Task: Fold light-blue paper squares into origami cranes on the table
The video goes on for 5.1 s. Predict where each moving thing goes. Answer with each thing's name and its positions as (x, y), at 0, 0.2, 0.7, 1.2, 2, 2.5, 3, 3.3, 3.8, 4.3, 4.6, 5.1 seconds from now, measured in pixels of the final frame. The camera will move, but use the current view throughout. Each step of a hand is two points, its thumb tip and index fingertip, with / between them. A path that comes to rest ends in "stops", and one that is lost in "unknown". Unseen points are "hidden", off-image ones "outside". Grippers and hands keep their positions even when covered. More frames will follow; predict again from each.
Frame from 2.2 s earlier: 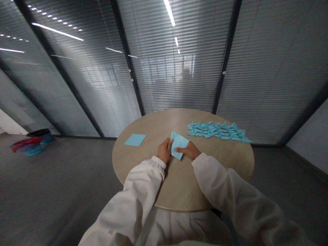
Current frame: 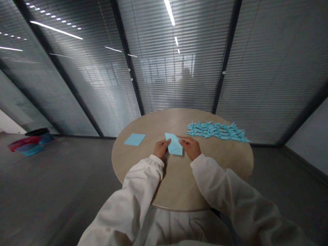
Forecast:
partly folded light-blue origami paper: (174, 145) (174, 146) (174, 146) (172, 146) (171, 146) (173, 148) (173, 148) (173, 149) (173, 148) (177, 152) (177, 153) (178, 156)
right hand: (180, 141)/(177, 137) (179, 142)/(175, 137) (179, 141)/(175, 138) (178, 145)/(171, 144) (179, 146)/(172, 143) (175, 147)/(176, 149) (175, 148)/(176, 149) (175, 148)/(176, 149) (175, 147)/(177, 147) (177, 144)/(177, 143) (177, 143)/(177, 143) (178, 140)/(178, 143)

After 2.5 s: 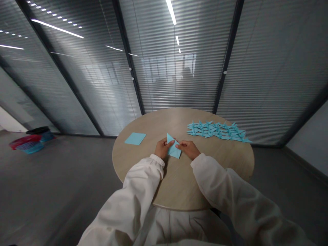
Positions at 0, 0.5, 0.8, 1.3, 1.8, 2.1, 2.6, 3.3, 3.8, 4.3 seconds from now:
partly folded light-blue origami paper: (174, 148) (174, 148) (174, 148) (174, 147) (177, 152) (177, 153) (179, 155) (178, 152) (176, 151) (176, 150)
left hand: (176, 142)/(175, 140) (176, 142)/(174, 139) (176, 143)/(174, 139) (176, 144)/(173, 143) (180, 148)/(176, 149) (181, 150)/(178, 150) (183, 152)/(180, 152) (182, 150)/(176, 145) (180, 148)/(175, 143) (180, 147)/(175, 143)
right hand: (176, 146)/(176, 149) (176, 147)/(177, 148) (176, 147)/(177, 149) (176, 146)/(177, 147) (177, 143)/(178, 142) (178, 142)/(178, 142) (179, 140)/(178, 142) (178, 142)/(178, 143) stops

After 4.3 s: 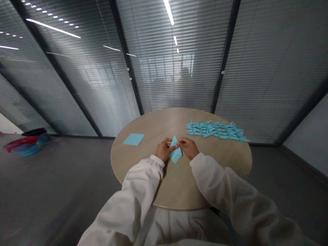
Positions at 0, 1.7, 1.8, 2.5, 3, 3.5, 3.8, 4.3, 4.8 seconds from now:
partly folded light-blue origami paper: (175, 150) (174, 148) (173, 147) (173, 146) (172, 144) (172, 145) (175, 149) stops

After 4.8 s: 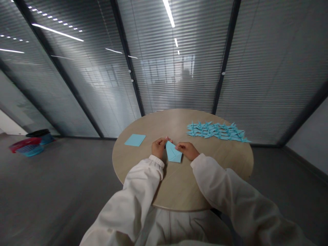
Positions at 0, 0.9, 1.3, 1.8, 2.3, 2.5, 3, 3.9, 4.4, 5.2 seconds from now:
partly folded light-blue origami paper: (174, 152) (174, 148) (175, 145) (176, 143) (177, 141) (177, 141) (178, 140) (174, 146) (174, 144) (181, 147)
left hand: (169, 138)/(169, 141) (173, 140)/(171, 147) (173, 141)/(171, 148) (174, 141)/(173, 148) (175, 142)/(174, 146) (178, 147)/(174, 138) (177, 147)/(173, 132) (169, 139)/(167, 134) (170, 140)/(166, 134) (176, 145)/(174, 146)
right hand: (175, 148)/(176, 151) (177, 144)/(178, 147) (178, 142)/(179, 146) (180, 140)/(180, 144) (181, 139)/(181, 143) (181, 139)/(181, 143) (183, 138)/(183, 142) (179, 143)/(179, 146) (180, 147)/(176, 136) (183, 138)/(183, 137)

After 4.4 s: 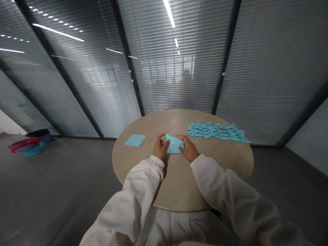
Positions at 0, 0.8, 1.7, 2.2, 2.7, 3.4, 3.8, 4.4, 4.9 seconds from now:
partly folded light-blue origami paper: (174, 144) (180, 148) (179, 148) (177, 148) (176, 147) (177, 150) stops
left hand: (170, 141)/(166, 134) (176, 145)/(174, 146) (177, 143)/(176, 150) (175, 142)/(172, 152) (171, 138)/(177, 146) (177, 143)/(178, 145) (177, 144)/(178, 148) (180, 148)/(179, 145) (176, 145)/(176, 143)
right hand: (180, 148)/(176, 136) (183, 139)/(183, 138) (182, 140)/(182, 139) (180, 142)/(179, 143) (180, 142)/(179, 142) (178, 143)/(177, 144) (178, 144)/(177, 141) (180, 140)/(181, 142) (180, 141)/(180, 138)

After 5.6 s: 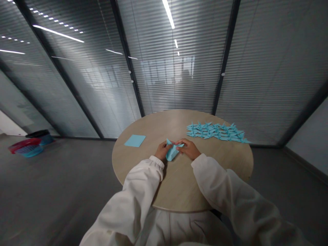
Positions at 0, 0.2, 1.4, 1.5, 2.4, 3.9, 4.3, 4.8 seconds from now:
partly folded light-blue origami paper: (172, 151) (173, 150) (173, 142) (173, 142) (176, 140) (175, 142) (173, 144) (173, 146)
left hand: (174, 145)/(174, 144) (174, 144)/(173, 142) (176, 149)/(173, 144) (175, 148)/(173, 143) (174, 144)/(172, 143) (175, 143)/(171, 135) (172, 141)/(169, 138) (170, 140)/(169, 141)
right hand: (177, 148)/(176, 145) (177, 147)/(177, 145) (178, 146)/(176, 140) (178, 145)/(177, 139) (178, 146)/(179, 140) (178, 145)/(180, 147) (176, 147)/(178, 152) (178, 142)/(175, 139)

